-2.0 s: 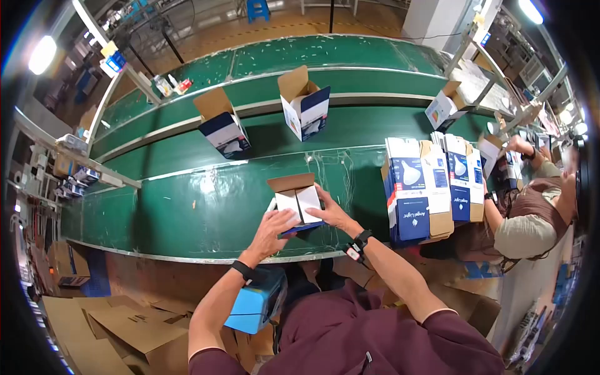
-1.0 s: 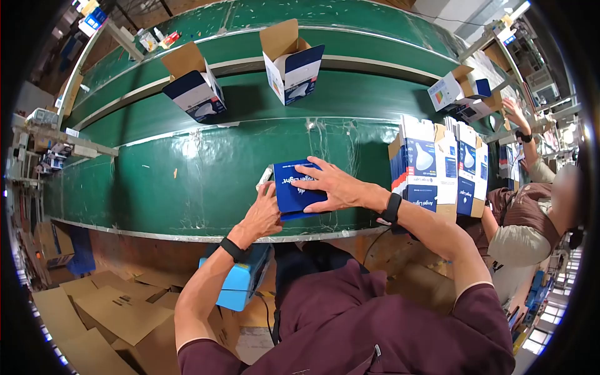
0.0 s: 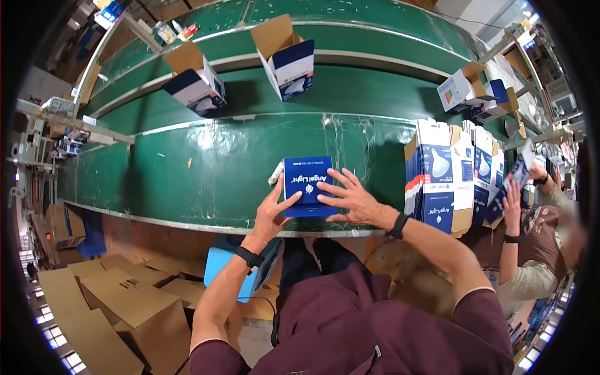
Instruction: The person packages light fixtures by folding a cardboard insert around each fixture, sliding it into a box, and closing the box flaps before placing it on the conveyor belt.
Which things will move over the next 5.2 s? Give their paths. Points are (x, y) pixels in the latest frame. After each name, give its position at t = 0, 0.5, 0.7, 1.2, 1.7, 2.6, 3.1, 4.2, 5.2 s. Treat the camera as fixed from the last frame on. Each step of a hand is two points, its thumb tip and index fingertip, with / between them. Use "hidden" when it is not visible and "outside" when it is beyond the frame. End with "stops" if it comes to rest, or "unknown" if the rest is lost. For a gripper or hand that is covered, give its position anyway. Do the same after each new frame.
blue and white light fixture box: (308, 187) (291, 172) (290, 160) (271, 153) (151, 158) (113, 111) stops
blue and white light fixture box: (196, 85) (196, 85) (196, 85) (196, 85) (196, 85) (267, 178) (358, 192) (349, 190) (292, 205)
blue and white light fixture box: (286, 64) (286, 64) (286, 64) (286, 64) (286, 64) (286, 64) (276, 75) (356, 131) (356, 131)
left hand: (290, 214)/(302, 193) (288, 199)/(289, 189) (284, 182)/(276, 167) (268, 168)/(260, 154) (150, 157)/(157, 165) (193, 88)/(168, 71) (266, 74)/(246, 43) (376, 223)/(370, 227) (202, 144)/(189, 130)
right hand: (331, 224)/(320, 201) (310, 197)/(307, 189) (311, 177)/(321, 163) (301, 166)/(306, 153) (159, 103)/(168, 73) (255, 174)/(234, 157) (359, 228)/(361, 215) (377, 234)/(395, 227) (313, 254)/(314, 252)

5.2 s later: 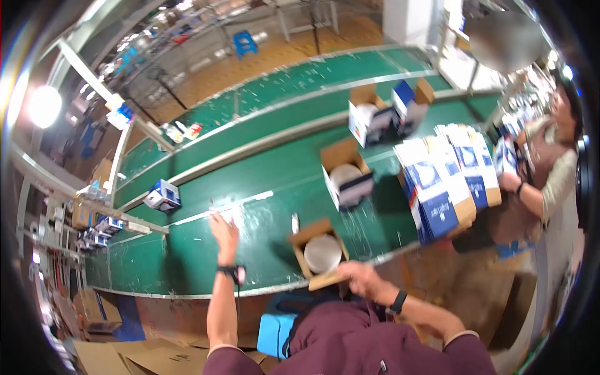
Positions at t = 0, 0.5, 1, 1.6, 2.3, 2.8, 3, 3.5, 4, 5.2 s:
blue and white light fixture box: (320, 255) (312, 237) (315, 232) (310, 236) (313, 245) (310, 238) (304, 243) (297, 237) (298, 231) (173, 197)
blue and white light fixture box: (369, 118) (369, 118) (369, 118) (369, 118) (369, 118) (369, 118) (369, 118) (369, 118) (369, 118) (245, 214)
left hand: (236, 221)/(223, 211) (319, 269)/(300, 245) (316, 264)/(315, 259) (313, 265)/(314, 256) (298, 260)/(305, 243) (296, 259)/(289, 240) (291, 263)/(294, 247) (287, 244)/(282, 236) (319, 235)/(292, 215) (222, 207)/(221, 196)
right hand: (344, 275)/(343, 271) (315, 246)/(317, 235) (334, 256)/(333, 252) (320, 239)/(323, 218) (306, 252)/(299, 230) (310, 252)/(304, 245) (307, 255)/(303, 253) (307, 241)/(319, 225) (333, 233)/(322, 237) (255, 228)/(253, 224)

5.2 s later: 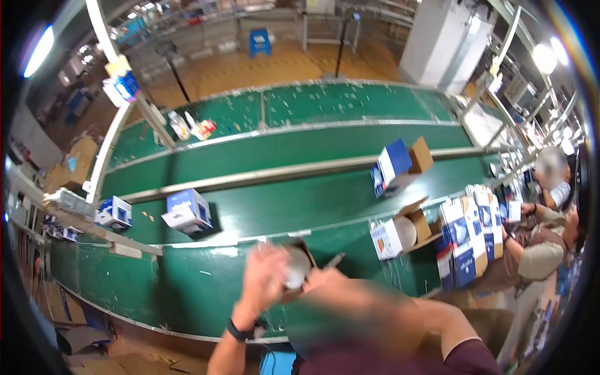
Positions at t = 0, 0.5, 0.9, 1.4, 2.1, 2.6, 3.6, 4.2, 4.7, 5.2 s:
blue and white light fixture box: (291, 267) (291, 267) (291, 274) (294, 277) (297, 282) (306, 283) (311, 277) hidden hidden (313, 296)
left hand: (277, 266)/(276, 251) (314, 300)/(315, 298) (318, 293)/(316, 295) (316, 289)/(315, 292) (232, 228)/(219, 208) (306, 311)/(304, 296) (315, 307)/(315, 300) unknown
right hand: (314, 290)/(310, 285) (326, 306)/(323, 301) (334, 302)/(328, 299) (323, 296)/(319, 282) (308, 293)/(303, 287) (317, 312)/(307, 284) (325, 302)/(329, 298) unknown

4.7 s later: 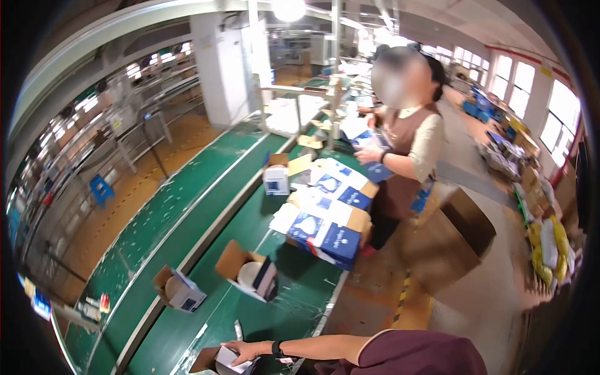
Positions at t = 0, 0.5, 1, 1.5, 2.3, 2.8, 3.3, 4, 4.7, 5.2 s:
blue and white light fixture box: hidden outside outside outside (198, 371) outside (131, 363) outside stops
blue and white light fixture box: (181, 290) (181, 290) (181, 290) (181, 290) (181, 290) (181, 290) (179, 329) (188, 359) (194, 355) (196, 358)

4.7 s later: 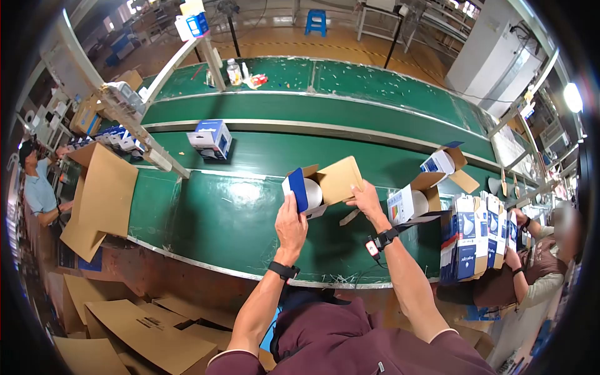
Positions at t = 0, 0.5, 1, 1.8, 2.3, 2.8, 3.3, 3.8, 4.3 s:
blue and white light fixture box: (311, 190) (321, 195) (341, 204) (334, 215) (331, 220) (337, 215) (323, 218) (325, 223) (324, 231)
left hand: (300, 212)/(287, 191) (283, 207)/(284, 195) (320, 200)/(326, 203) (333, 214)/(336, 220) (329, 227)/(332, 226) (301, 177)/(306, 166) (319, 241)/(318, 232) (317, 248)/(313, 244) (320, 256)/(325, 235)
right hand: (352, 183)/(352, 177) (315, 216)/(316, 203) (346, 212)/(352, 206) (342, 225)/(348, 215) (344, 237)/(346, 208) (345, 217)/(344, 205) (339, 243)/(331, 229) (347, 230)/(346, 221) (335, 221)/(333, 217)

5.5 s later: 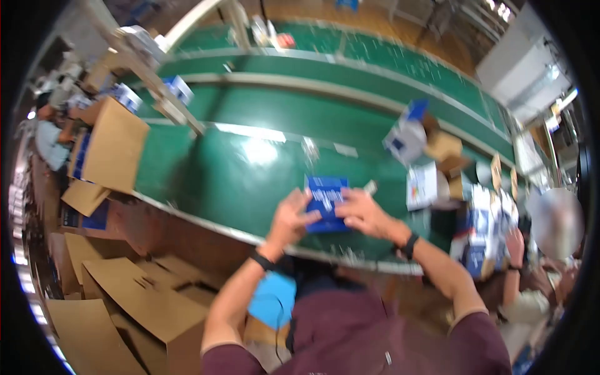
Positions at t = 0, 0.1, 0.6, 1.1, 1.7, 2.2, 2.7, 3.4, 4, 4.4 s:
blue and white light fixture box: (326, 203) (327, 205) (318, 191) (274, 138) (249, 89) (227, 89) stops
blue and white light fixture box: (409, 137) (409, 137) (409, 137) (409, 137) (354, 130) (319, 169) (323, 178) (311, 172) stops
left hand: (304, 224)/(321, 214) (306, 227)/(321, 215) (320, 194)/(303, 170) (294, 138)/(281, 109) (279, 84)/(264, 64) (322, 175)/(324, 176) (330, 184)/(332, 189) (322, 191)/(321, 193) (316, 88)/(317, 74) (310, 203)/(306, 195)
right hand: (342, 226)/(336, 215) (342, 236)/(337, 218) (328, 193)/(339, 178) (384, 133)/(395, 123) (365, 139)/(364, 137) (342, 187)/(345, 178) (339, 191)/(346, 177) (324, 195)/(336, 166) (325, 171)/(325, 161) (324, 203)/(320, 190)

